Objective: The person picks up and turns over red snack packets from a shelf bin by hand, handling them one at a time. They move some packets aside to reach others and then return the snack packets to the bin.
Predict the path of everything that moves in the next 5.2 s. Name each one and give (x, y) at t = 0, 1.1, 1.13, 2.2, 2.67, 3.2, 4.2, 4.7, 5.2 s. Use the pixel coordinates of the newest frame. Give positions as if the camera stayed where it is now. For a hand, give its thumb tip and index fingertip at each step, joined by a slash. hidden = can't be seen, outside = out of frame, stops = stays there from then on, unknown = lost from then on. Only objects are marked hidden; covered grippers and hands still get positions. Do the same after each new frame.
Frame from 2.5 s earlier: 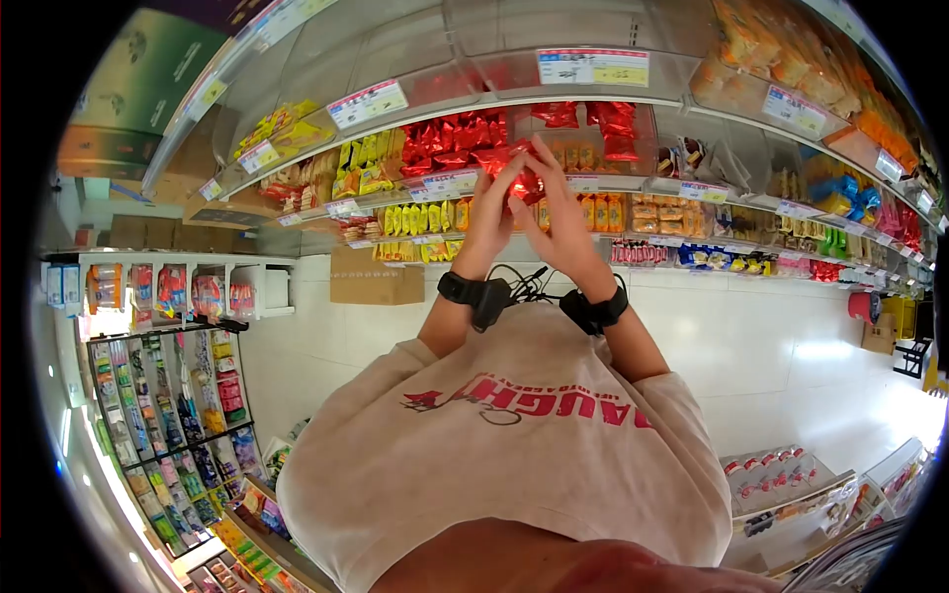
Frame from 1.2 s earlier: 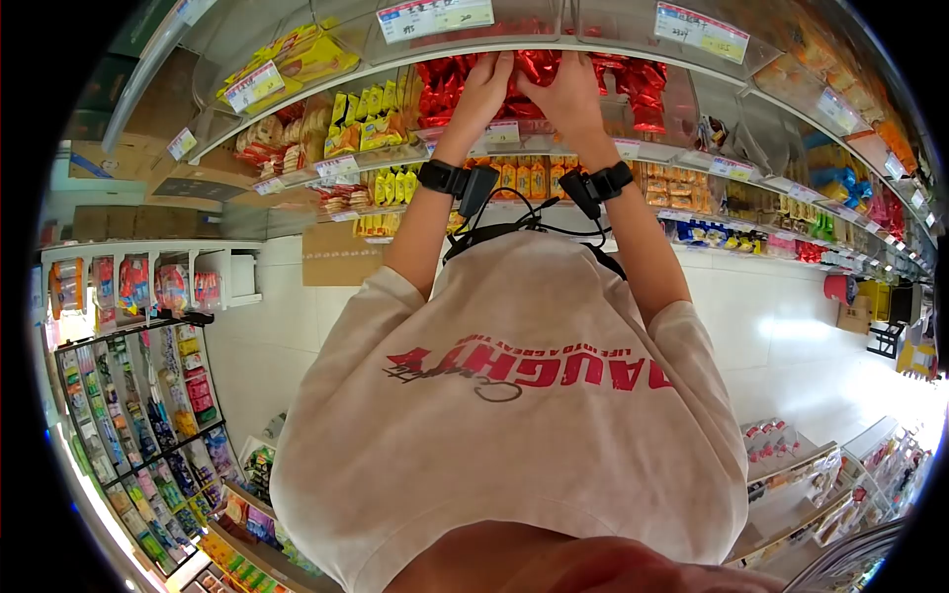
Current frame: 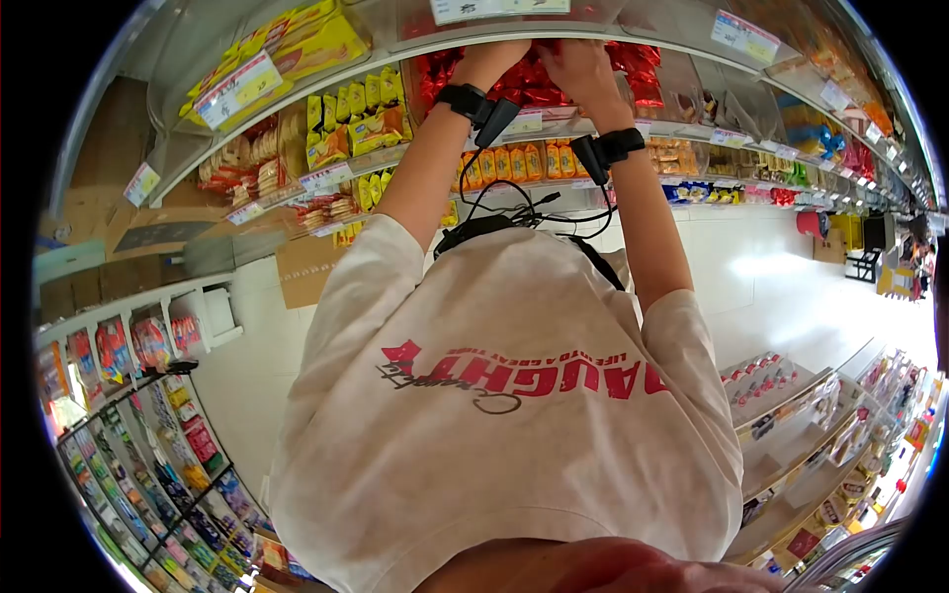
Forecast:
red snack packet: hidden (649, 71) (646, 69) (640, 80) (593, 111) (614, 121) (612, 109) (573, 124) (553, 118)
left hand: (534, 28)/(531, 7) (553, 26)/(541, 12) (557, 28)/(546, 12) (572, 104)/(566, 88) (585, 119)/(573, 117) (627, 136)/(605, 116) (623, 123)/(606, 98) (589, 141)/(557, 108) (557, 106)/(551, 91)
right hand: (538, 43)/(546, 19) (637, 79)/(641, 74) (636, 78)/(641, 73) (635, 90)/(651, 60) (611, 143)/(615, 80) (652, 96)/(644, 90) (630, 41)/(630, 23) (574, 63)/(566, 46) (600, 72)/(595, 52)

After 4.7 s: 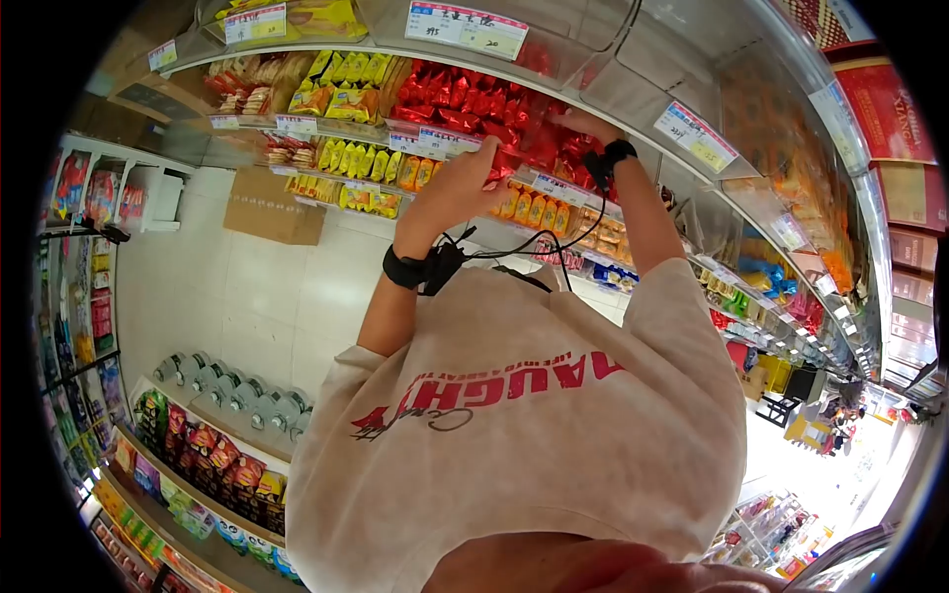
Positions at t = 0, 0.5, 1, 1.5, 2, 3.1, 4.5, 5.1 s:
red snack packet: (500, 165) (478, 151) (453, 157) (413, 177) (482, 222) (551, 207) (446, 163) (457, 165)
red snack packet: hidden (562, 127) (553, 155) (471, 193) (494, 193) (557, 199) (444, 150) (456, 157)
red snack packet: hidden hidden hidden hidden hidden hidden (552, 150) (553, 171)
left hand: (507, 184)/(495, 146) (483, 142)/(491, 128) (454, 137)/(479, 133) (401, 147)/(435, 151) (499, 206)/(511, 180) (528, 161)/(544, 165) (457, 159)/(450, 135) (467, 165)/(465, 134)
right hand: (550, 117)/(554, 100) (561, 131)/(567, 113) (555, 179)/(567, 159) (488, 206)/(497, 177) (511, 213)/(519, 183) (588, 223)/(591, 198) (546, 159)/(554, 135) (567, 175)/(582, 145)

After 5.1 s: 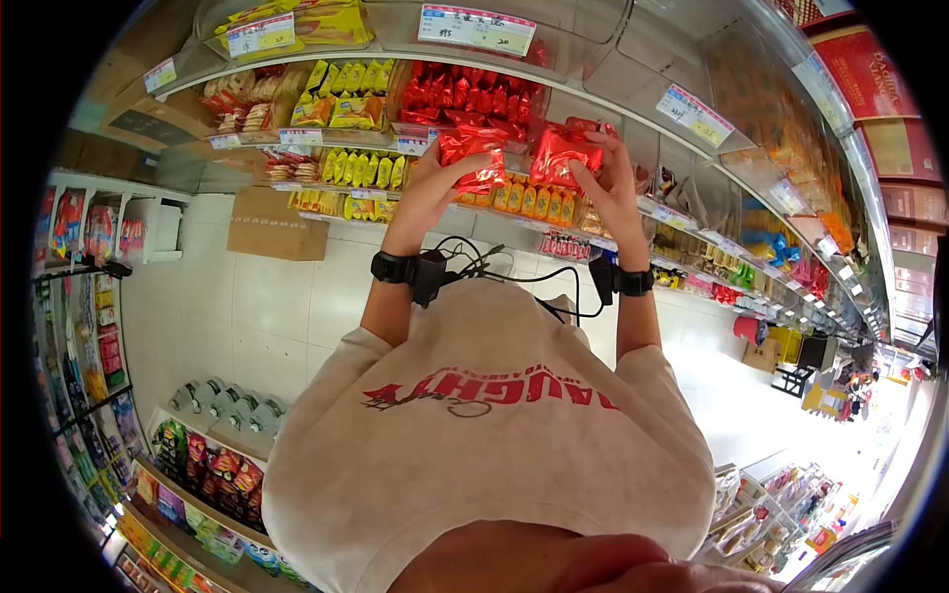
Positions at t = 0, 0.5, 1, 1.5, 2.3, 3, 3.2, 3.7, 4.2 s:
red snack packet: (473, 160) (442, 179) (424, 179) (467, 163) (543, 165) (445, 117) (423, 105) (419, 85) (430, 83)
red snack packet: (472, 153) (442, 173) (431, 177) (472, 160) (545, 162) (447, 114) (426, 103) (424, 84) (434, 83)
red snack packet: (565, 159) (483, 177) (444, 183) (478, 166) (546, 166) (449, 117) (429, 105) (431, 85) (436, 85)
left hand: (485, 158)/(477, 130) (456, 179)/(460, 152) (426, 169)/(437, 154) (474, 159)/(473, 136) (563, 163)/(535, 142) (445, 110)/(438, 106) (422, 93)/(424, 102) (385, 86)/(375, 66) (414, 85)/(410, 77)
right hand: (579, 161)/(589, 132) (491, 170)/(500, 147) (454, 176)/(468, 150) (497, 160)/(509, 141) (570, 175)/(560, 157) (452, 129)/(464, 111) (424, 114)/(440, 102) (412, 97)/(456, 86) (418, 98)/(458, 77)

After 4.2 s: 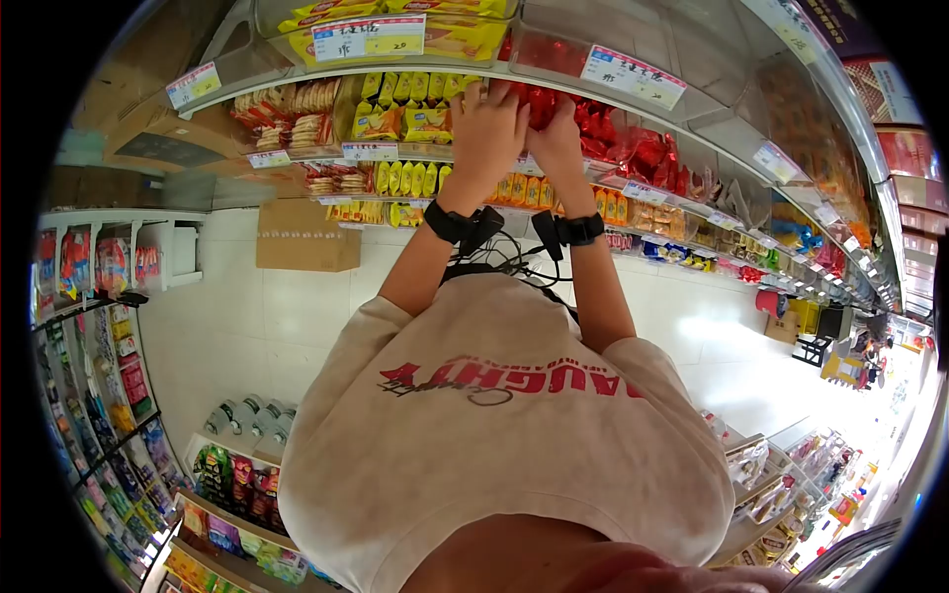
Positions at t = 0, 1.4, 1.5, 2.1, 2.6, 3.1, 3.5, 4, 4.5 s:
red snack packet: hidden hidden hidden hidden (660, 164) (694, 166) (663, 168) (646, 170) (647, 165)
red snack packet: hidden hidden hidden hidden hidden hidden hidden (661, 170) (707, 175)
left hand: (527, 108)/(518, 98) (525, 150)/(516, 113) (525, 145)/(513, 108) (643, 150)/(649, 139) (653, 177)/(653, 169) (665, 182)/(659, 184) (669, 166)/(666, 162) (651, 158)/(651, 147) (657, 160)/(657, 151)
right hand: (518, 117)/(554, 96) (531, 129)/(551, 97) (535, 131)/(551, 95) (672, 174)/(673, 154) (665, 175)/(674, 148) (694, 183)/(700, 164) (704, 195)/(711, 177) (666, 182)/(669, 166) (722, 177)/(713, 169)

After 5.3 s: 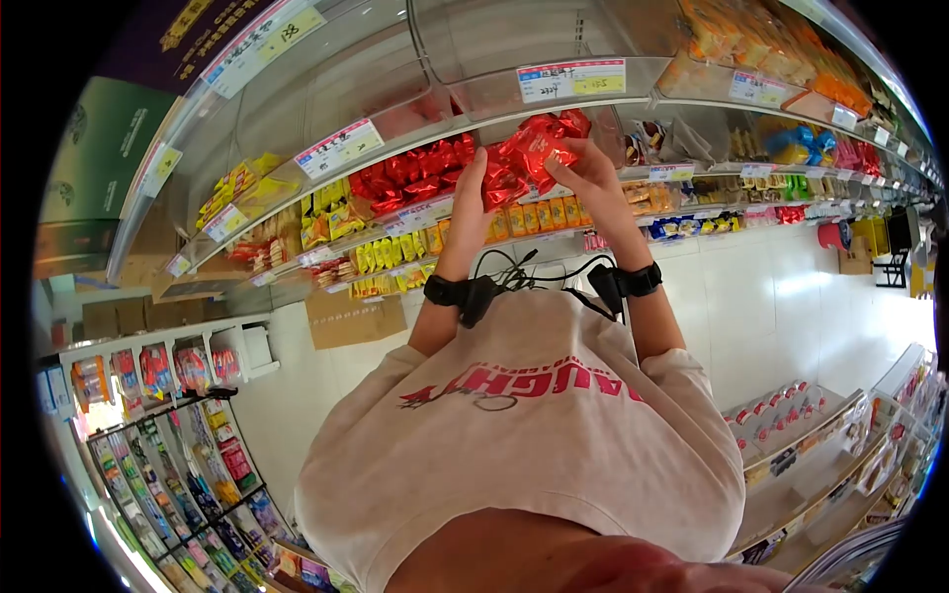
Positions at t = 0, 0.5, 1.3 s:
red snack packet: (501, 176) (461, 174) (429, 211)
red snack packet: (544, 154) (464, 164) (421, 201)
left hand: (482, 151)/(505, 147) (470, 172)/(464, 162) (435, 190)/(436, 180)
right hand: (553, 164)/(555, 147) (481, 199)/(493, 171) (562, 146)/(569, 121)

